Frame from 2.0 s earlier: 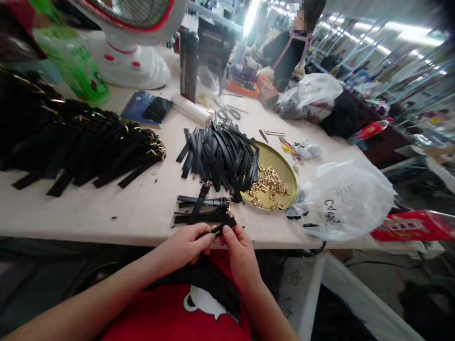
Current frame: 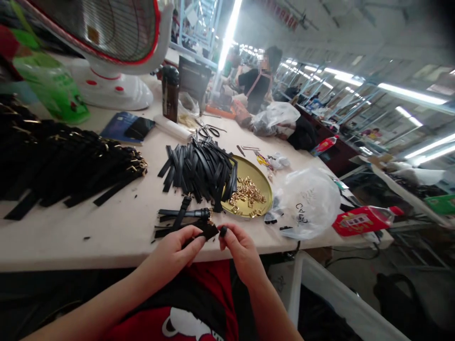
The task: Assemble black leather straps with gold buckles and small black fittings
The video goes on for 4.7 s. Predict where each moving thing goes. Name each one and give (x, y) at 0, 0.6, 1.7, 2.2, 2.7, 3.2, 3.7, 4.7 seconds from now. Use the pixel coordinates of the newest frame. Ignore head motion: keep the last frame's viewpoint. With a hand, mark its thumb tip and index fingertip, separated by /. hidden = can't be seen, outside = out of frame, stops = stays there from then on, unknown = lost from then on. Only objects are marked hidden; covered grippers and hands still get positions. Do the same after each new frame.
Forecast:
black leather strap with gold buckle: (203, 236) (203, 239) (206, 246) (216, 245) (226, 245) (208, 273) (210, 257) (206, 257)
small black loop fitting: (223, 231) (215, 234) (217, 245) hidden hidden hidden hidden hidden
left hand: (208, 239)/(207, 246) (202, 243)/(203, 248) (203, 255)/(201, 250) unknown
right hand: (225, 230)/(220, 230) (218, 234)/(215, 236) (223, 244)/(216, 240) unknown

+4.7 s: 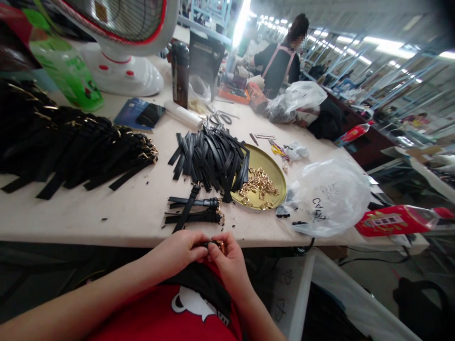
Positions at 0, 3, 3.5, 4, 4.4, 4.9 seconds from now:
white plastic bag of black fittings: (328, 198) (328, 198) (328, 198) (328, 198) (331, 188) (339, 188)
right hand: (210, 245)/(214, 242) (209, 221)/(212, 208) (215, 210)/(217, 212) (318, 239)/(320, 238) (322, 215)/(328, 216) (334, 215)/(332, 212)

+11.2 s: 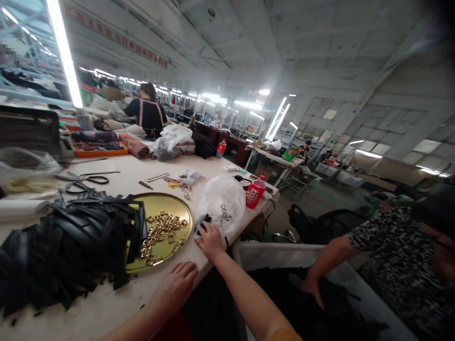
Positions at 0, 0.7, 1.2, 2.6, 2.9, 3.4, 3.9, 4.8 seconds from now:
small black loop fitting: hidden hidden hidden hidden hidden hidden (209, 225) (138, 293)
left hand: (190, 282)/(201, 274) (93, 251)/(97, 249) unknown
right hand: (195, 241)/(198, 227) (195, 243)/(196, 232) (184, 255)/(181, 246) (148, 281)/(152, 291) (174, 260)/(174, 260) (213, 223)/(211, 222) (208, 226)/(210, 225) (141, 289)/(143, 282)

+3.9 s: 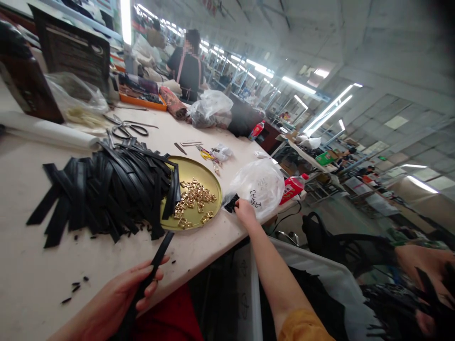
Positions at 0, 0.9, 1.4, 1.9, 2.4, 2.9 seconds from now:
plain black leather strap: (144, 284) (128, 300) (119, 321) (129, 303) (138, 285) (137, 286)
small black loop fitting: (235, 205) (179, 251) (167, 270) (153, 275) hidden hidden
left hand: (159, 266)/(166, 260) (154, 284)/(166, 274) (150, 293)/(167, 266) (158, 267)/(163, 276) (156, 254)/(158, 271) (158, 258)/(163, 264)
right hand: (234, 205)/(236, 205) (184, 250)/(182, 242) (170, 266)/(173, 257) (171, 262)/(171, 258) (197, 237)/(197, 236) (218, 214)/(216, 211)

